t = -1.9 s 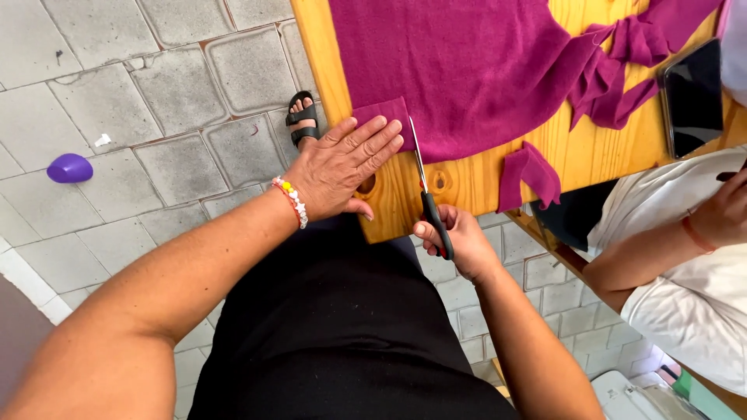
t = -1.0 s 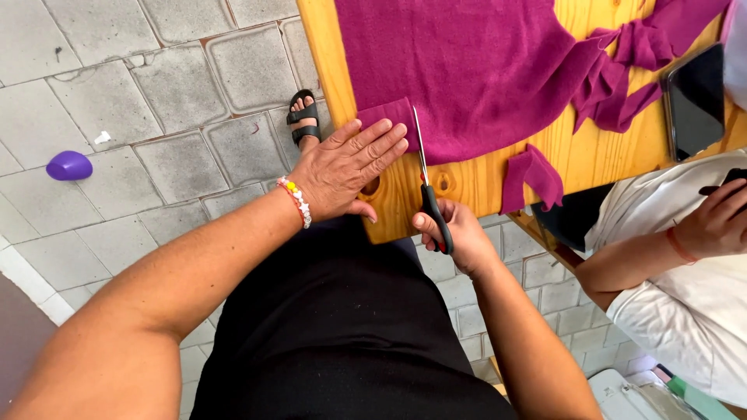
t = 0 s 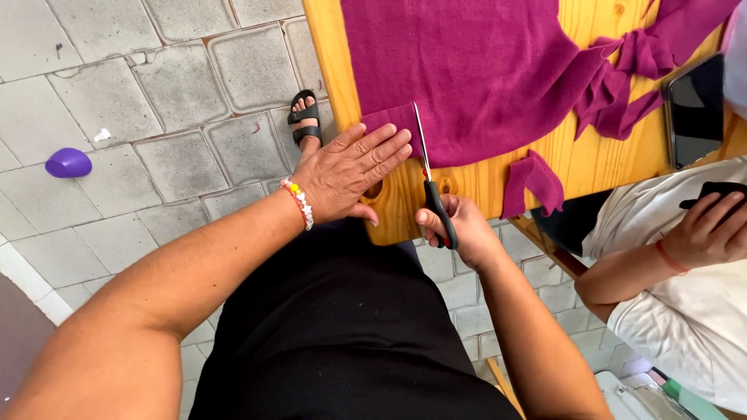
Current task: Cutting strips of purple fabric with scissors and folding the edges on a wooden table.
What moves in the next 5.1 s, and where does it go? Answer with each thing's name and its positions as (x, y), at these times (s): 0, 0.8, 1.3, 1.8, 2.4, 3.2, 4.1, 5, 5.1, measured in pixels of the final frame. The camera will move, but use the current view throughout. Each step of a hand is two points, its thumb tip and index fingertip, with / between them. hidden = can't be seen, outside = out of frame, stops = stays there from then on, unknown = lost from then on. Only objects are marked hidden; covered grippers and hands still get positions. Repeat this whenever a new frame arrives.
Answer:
scissors with black and red handles: (428, 178) (426, 163) (425, 162) (435, 175) (509, 78) (486, 78) stops
purple fabric with a partly cut strip: (392, 127) (389, 128) (387, 128) (390, 129) (391, 136) (393, 79) (384, 56) (378, 31) (378, 31)
left hand: (383, 230)/(410, 150) (382, 229)/(410, 151) (381, 230)/(410, 150) (381, 232)/(410, 148) (394, 128)/(386, 108) (389, 38)/(393, 30) (384, 14)/outside (393, 39)/outside (366, 144)/(419, 63)
right hand: (412, 213)/(430, 225) (409, 199)/(430, 214) (407, 197)/(430, 212) (414, 212)/(429, 227) (465, 120)/(497, 125) (453, 119)/(496, 125) (454, 122)/(497, 129) stops

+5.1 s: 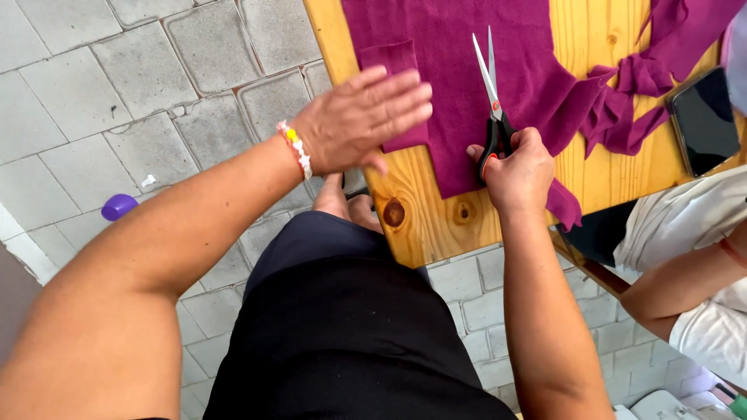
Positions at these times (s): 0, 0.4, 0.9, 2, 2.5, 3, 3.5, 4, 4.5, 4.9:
scissors with black and red handles: (496, 108) (495, 107) (495, 109) (493, 109) (493, 107) (500, 119) (443, 212) (444, 191) (442, 182) (442, 183)
purple fabric with a partly cut strip: (393, 87) (391, 95) (389, 92) (394, 100) (400, 105) (403, 102) (393, 93) stops
left hand: (389, 180)/(431, 107) (368, 212)/(416, 136) (382, 204)/(418, 112) (371, 55)/(359, 61) (405, 96)/(422, 40) (414, 155)/(414, 58) (393, 211)/(419, 126) (398, 215)/(420, 137) stops
right hand: (470, 150)/(510, 153) (473, 152)/(507, 147) (473, 152)/(508, 148) (470, 149)/(509, 154) (469, 148)/(510, 152) (465, 163)/(503, 165) (438, 248)/(447, 256) (425, 220)/(440, 237) (424, 212)/(442, 230) (424, 213)/(441, 229)

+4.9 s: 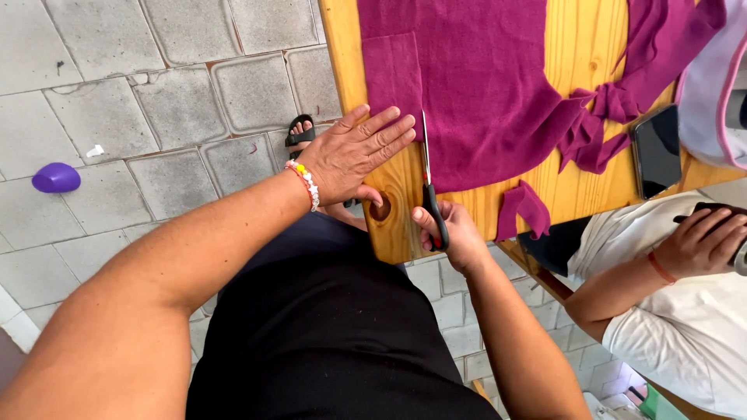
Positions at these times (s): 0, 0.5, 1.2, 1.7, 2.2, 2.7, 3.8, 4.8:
scissors with black and red handles: (428, 182) (429, 172) (430, 163) (430, 151) (430, 146) (429, 139) (430, 122) (427, 105)
right hand: (409, 209)/(423, 227) (410, 200)/(422, 221) (409, 188)/(421, 209) (416, 178)/(425, 201) (414, 168)/(422, 194) (414, 161)/(422, 188) (412, 151)/(426, 178) (405, 132)/(420, 159)

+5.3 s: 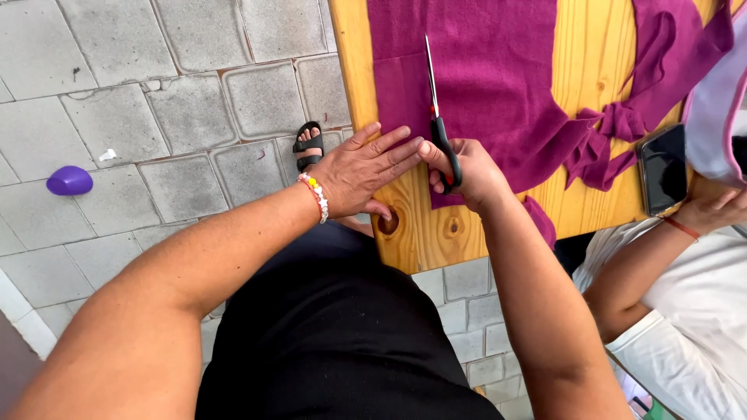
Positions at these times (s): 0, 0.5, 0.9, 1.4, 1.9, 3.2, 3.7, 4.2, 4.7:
scissors with black and red handles: (435, 114) (434, 108) (441, 122) (534, 103) (509, 114) (512, 138) (514, 137) (509, 134) (508, 130)
purple fabric with a partly cut strip: (403, 103) (403, 103) (402, 104) (405, 109) (404, 75) hidden hidden outside outside
left hand: (392, 224)/(424, 153) (393, 224)/(422, 154) (391, 224)/(423, 152) (409, 77)/(400, 54) (406, 32)/(408, 19) unknown
right hand: (416, 142)/(429, 166) (414, 135)/(429, 161) (426, 150)/(433, 175) (493, 128)/(533, 143) (485, 125)/(526, 137) (482, 131)/(525, 143) (483, 129)/(526, 142) (483, 169)/(532, 163) (447, 144)/(455, 134)

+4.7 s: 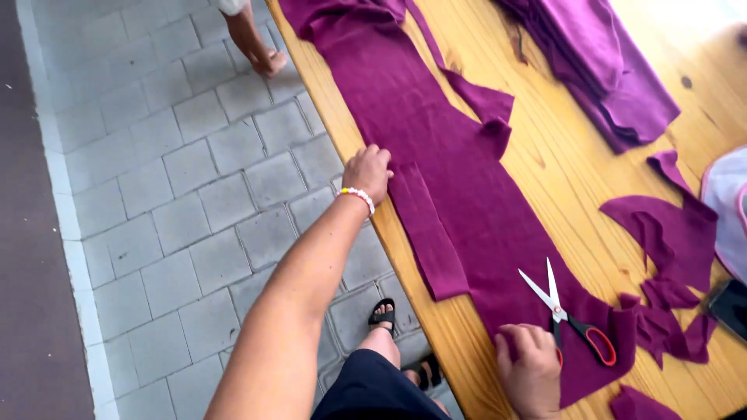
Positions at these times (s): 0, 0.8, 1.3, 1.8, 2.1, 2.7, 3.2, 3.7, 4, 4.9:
purple fabric with a partly cut strip: (427, 230) (422, 228) (421, 226) (420, 225) (421, 225) (420, 228) (420, 222) (420, 223) (420, 226) (417, 218)
right hand: (503, 338)/(506, 329) (428, 293)/(440, 284) (436, 293)/(436, 292) (433, 296)/(435, 294) (433, 297)/(434, 294) (447, 279)/(461, 273) (456, 284)/(459, 282) (456, 282)/(460, 280) (456, 282)/(460, 280) (427, 259)/(431, 252)

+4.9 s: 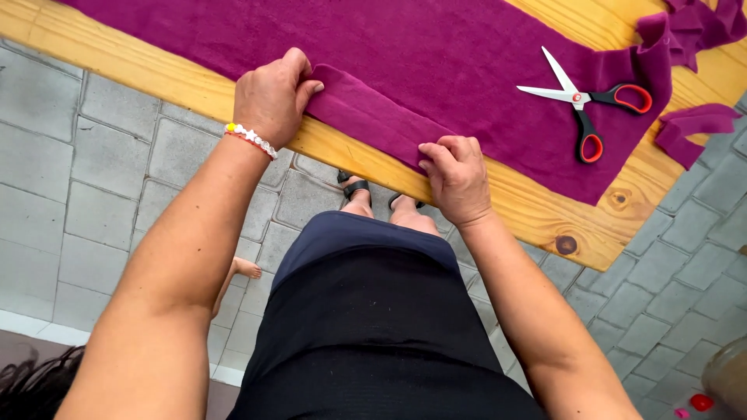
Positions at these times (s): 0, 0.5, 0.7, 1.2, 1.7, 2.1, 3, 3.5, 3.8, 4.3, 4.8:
left hand: (321, 81)/(302, 77) (322, 80)/(303, 76) (319, 83)/(301, 78) (331, 88)/(320, 73) (388, 211)/(431, 148) (383, 214)/(430, 153) (381, 208)/(429, 164) (389, 220)/(415, 181) (380, 188)/(395, 107) (308, 84)/(290, 90) (310, 94)/(296, 104)
right hand: (426, 156)/(425, 145) (423, 158)/(424, 145) (423, 157)/(425, 145) (431, 177)/(438, 163) (434, 171)/(435, 174) (438, 172)/(436, 169) (434, 187)/(434, 189) (440, 193)/(449, 197) (417, 171)/(422, 148) (414, 167)/(417, 144) (414, 168)/(417, 144)

